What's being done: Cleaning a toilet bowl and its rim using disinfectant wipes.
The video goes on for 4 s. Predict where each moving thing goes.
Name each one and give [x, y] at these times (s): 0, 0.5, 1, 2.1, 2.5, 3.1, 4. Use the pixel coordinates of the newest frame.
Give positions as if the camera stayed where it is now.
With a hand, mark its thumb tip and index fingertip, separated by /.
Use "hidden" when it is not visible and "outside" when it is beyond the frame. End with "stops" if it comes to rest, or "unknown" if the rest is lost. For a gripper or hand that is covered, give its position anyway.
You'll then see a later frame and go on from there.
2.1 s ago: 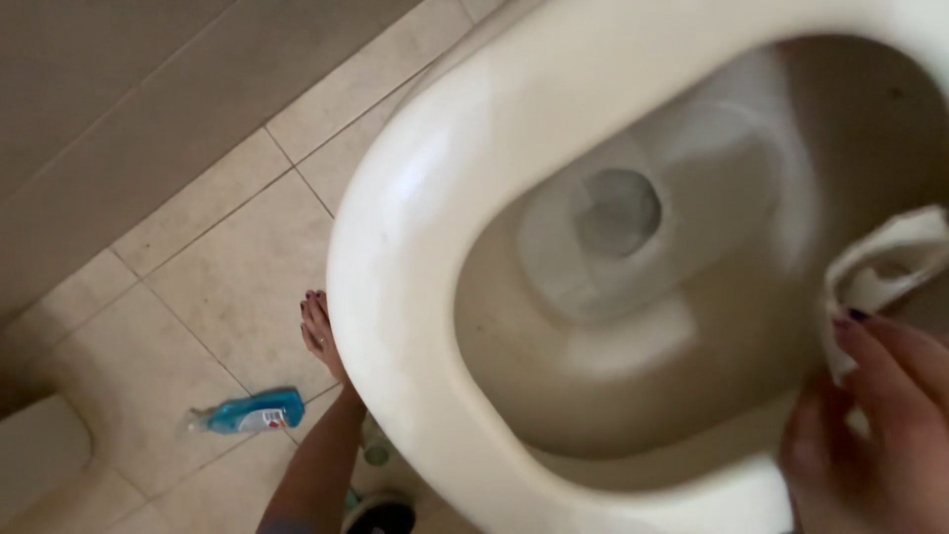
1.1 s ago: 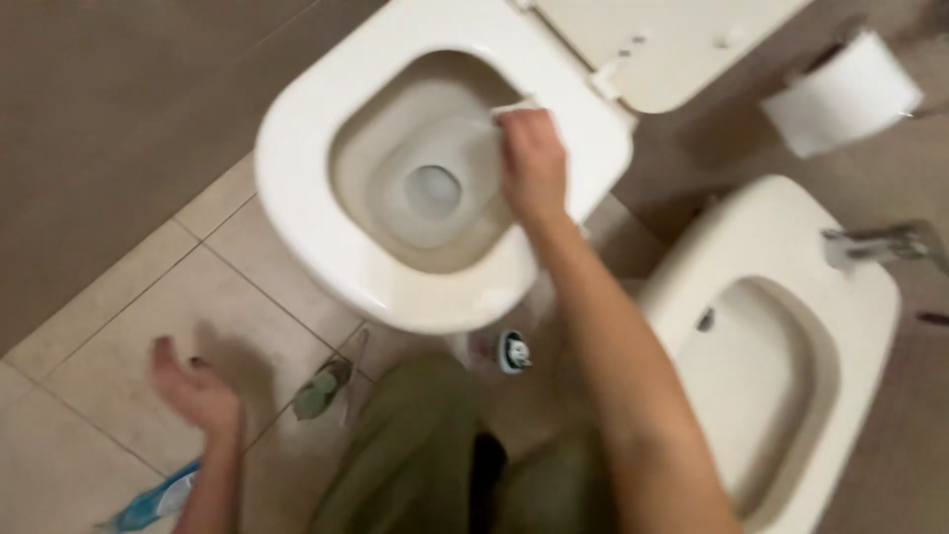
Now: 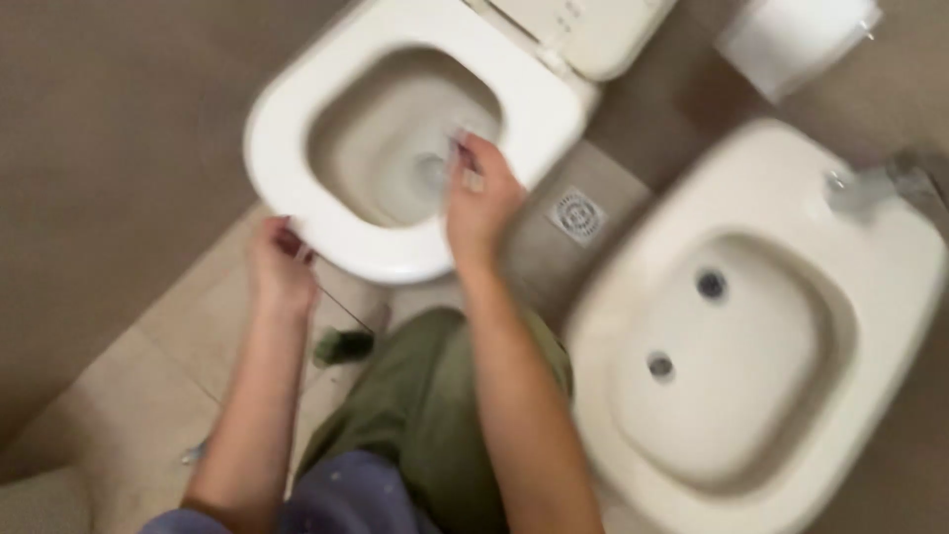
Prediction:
white wipe with printed lettering: [460, 142] [551, 175] [515, 174] [492, 165] [502, 176] [421, 162] [333, 206]
white toilet seat: [408, 136] hidden hidden outside outside outside hidden
right hand: [449, 153]/[457, 124] [560, 188]/[573, 167] [527, 180]/[536, 164] [502, 167]/[512, 156] [507, 177]/[520, 169] [416, 162]/[425, 145] [324, 222]/[323, 216]

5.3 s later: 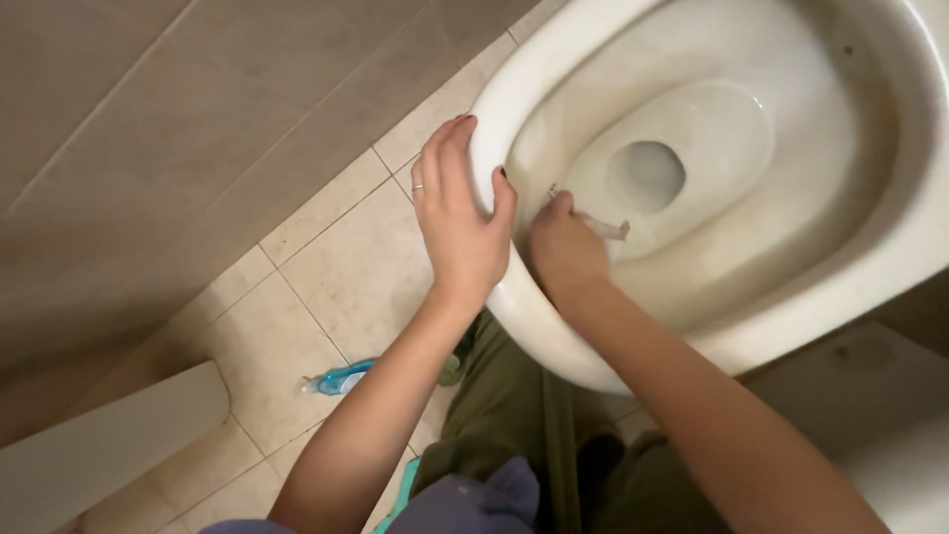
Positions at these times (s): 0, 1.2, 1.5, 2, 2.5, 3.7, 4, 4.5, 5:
white wipe with printed lettering: [593, 223] [597, 227] [597, 226] [654, 255] [665, 236] [744, 284] [743, 267] [726, 260] [665, 265]
green bottle with pale green cap: [455, 360] [455, 360] [455, 360] [455, 360] [466, 343] [413, 380] stops
white bottle with dark green and white top: [676, 424] [676, 424] [676, 424] [676, 424] [676, 424] [682, 411] [598, 366] [469, 304] [474, 315]
left hand: [497, 174]/[469, 119] [495, 176]/[466, 124] [491, 175]/[463, 122] [463, 192]/[443, 149] [469, 365]/[472, 332] [651, 393]/[658, 349] [582, 344]/[583, 324] [488, 296]/[469, 275] [491, 336]/[476, 316]
right hand: [549, 225]/[559, 220] [558, 240]/[567, 212] [553, 238]/[566, 218] [598, 278]/[594, 263] [691, 249]/[674, 246] [765, 255]/[790, 245] [778, 242]/[795, 233] [771, 240]/[773, 237] [713, 252]/[698, 224]

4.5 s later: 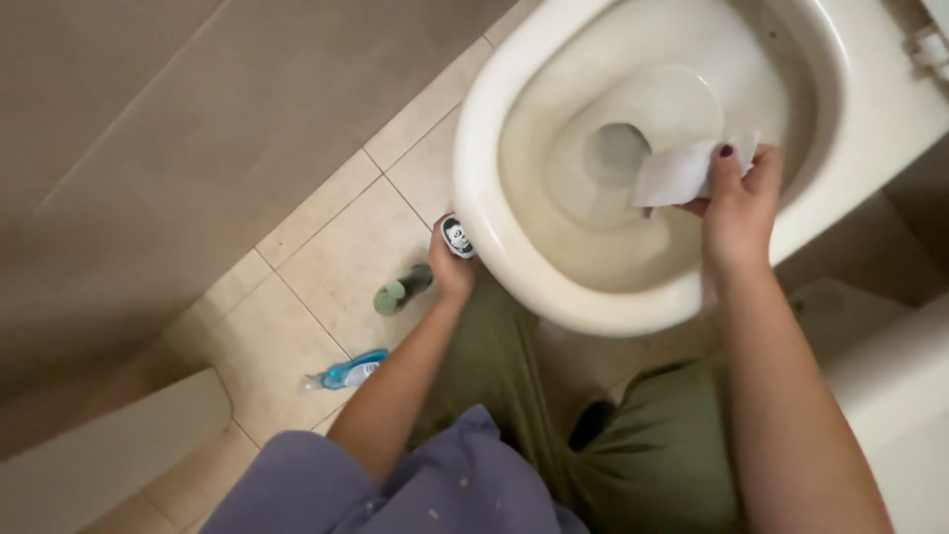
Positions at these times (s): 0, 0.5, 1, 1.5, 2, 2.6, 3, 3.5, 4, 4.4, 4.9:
white wipe with printed lettering: [688, 172] [635, 163] [632, 171] [635, 153] [596, 174] [571, 175] [577, 156] [566, 163] [559, 175] [561, 160] [555, 170]
white bottle with dark green and white top: [457, 237] [461, 256] [439, 221] [439, 221] hidden hidden hidden hidden hidden hidden hidden
left hand: [475, 238]/[457, 216] [476, 280]/[462, 261] [588, 221]/[567, 170] [584, 191]/[583, 174] [526, 174]/[531, 117] [514, 181]/[535, 138] [514, 185]/[534, 147] [513, 186]/[532, 151] stops
right hand: [725, 148]/[727, 148] [675, 145]/[663, 124] [659, 166]/[651, 137] [599, 178]/[605, 163] [593, 190]/[612, 176] [561, 183]/[578, 174] [556, 181]/[576, 171] [551, 188]/[574, 176] stops

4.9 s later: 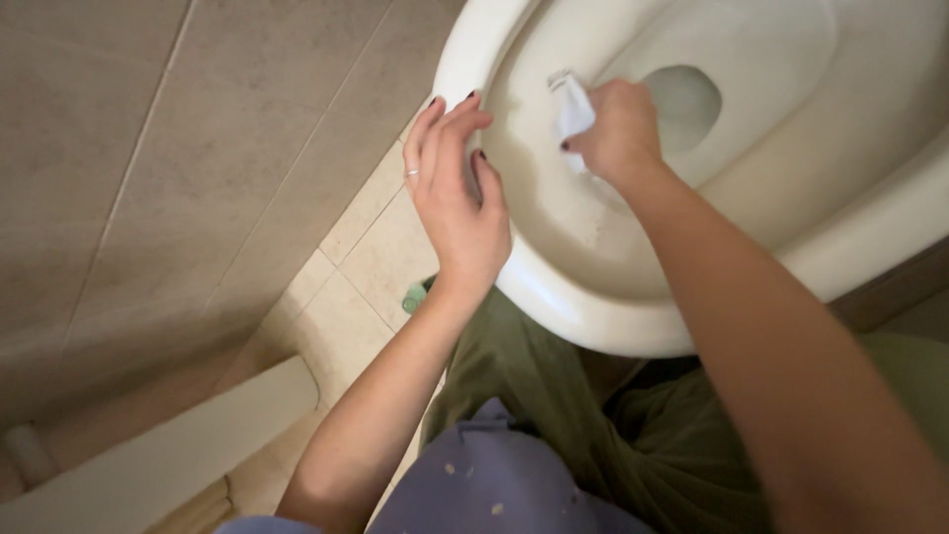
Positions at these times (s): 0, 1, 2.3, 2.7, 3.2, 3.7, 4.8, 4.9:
white wipe with printed lettering: [572, 116] [583, 113] [667, 37] [713, 59] [701, 137] [662, 269] [622, 206] [641, 214]
left hand: [474, 164]/[486, 123] [482, 163]/[494, 117] [535, 158]/[574, 114] [512, 219]/[540, 207] [454, 204]/[469, 197] [518, 243]/[520, 223] [521, 203]/[521, 197] [524, 178]/[531, 172]
right hand: [566, 146]/[589, 118] [571, 147]/[593, 123] [661, 44]/[701, 2] [698, 82]/[725, 33] [710, 169]/[704, 117] [665, 292]/[674, 254] [617, 221]/[631, 201] [628, 231]/[640, 212]

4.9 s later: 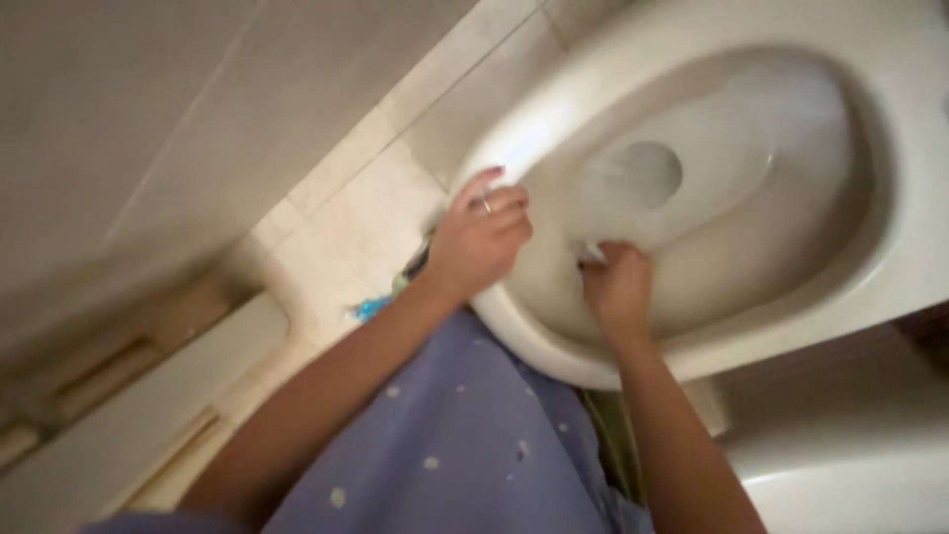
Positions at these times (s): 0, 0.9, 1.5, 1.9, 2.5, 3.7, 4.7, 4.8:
white wipe with printed lettering: [592, 254] [577, 241] [584, 260] [570, 239] [566, 242] [563, 231] stops
left hand: [515, 233]/[520, 231] [516, 216]/[520, 216] [496, 209]/[502, 219] [490, 198]/[498, 213] [475, 187]/[489, 204] [476, 188]/[489, 203] [468, 191]/[485, 207] [467, 189]/[484, 205]
right hand: [580, 264]/[592, 252] [573, 254]/[585, 242] [577, 267]/[584, 250] [574, 256]/[577, 240] [573, 257]/[570, 249] [574, 250]/[572, 243] [567, 244]/[565, 223] [563, 245]/[563, 225]

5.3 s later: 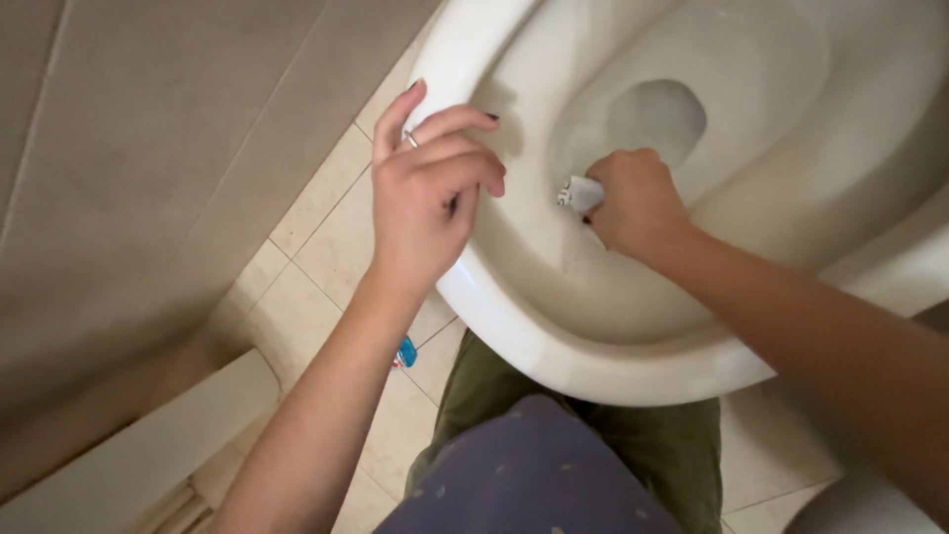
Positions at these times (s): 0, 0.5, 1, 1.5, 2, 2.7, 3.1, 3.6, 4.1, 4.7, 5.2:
white wipe with printed lettering: [581, 194] [587, 196] [790, 192] [797, 192] [629, 191] [610, 188] [607, 184] [618, 208] [604, 184] [602, 191] [603, 177]
left hand: [468, 169]/[487, 194] [478, 167]/[496, 183] [572, 196]/[602, 152] [578, 204]/[606, 161] [582, 184]/[584, 174] [581, 188]/[577, 182] [578, 182]/[576, 173] [576, 179]/[576, 174] [573, 181]/[573, 171] [568, 192]/[568, 179] [561, 192]/[561, 182]
right hand: [596, 216]/[590, 199] [604, 210]/[600, 192] [800, 203]/[801, 172] [809, 203]/[811, 165] [656, 218]/[652, 172] [644, 225]/[635, 169] [642, 217]/[624, 165] [657, 232]/[630, 186] [633, 217]/[627, 163] [635, 216]/[621, 171] [632, 218]/[623, 177]

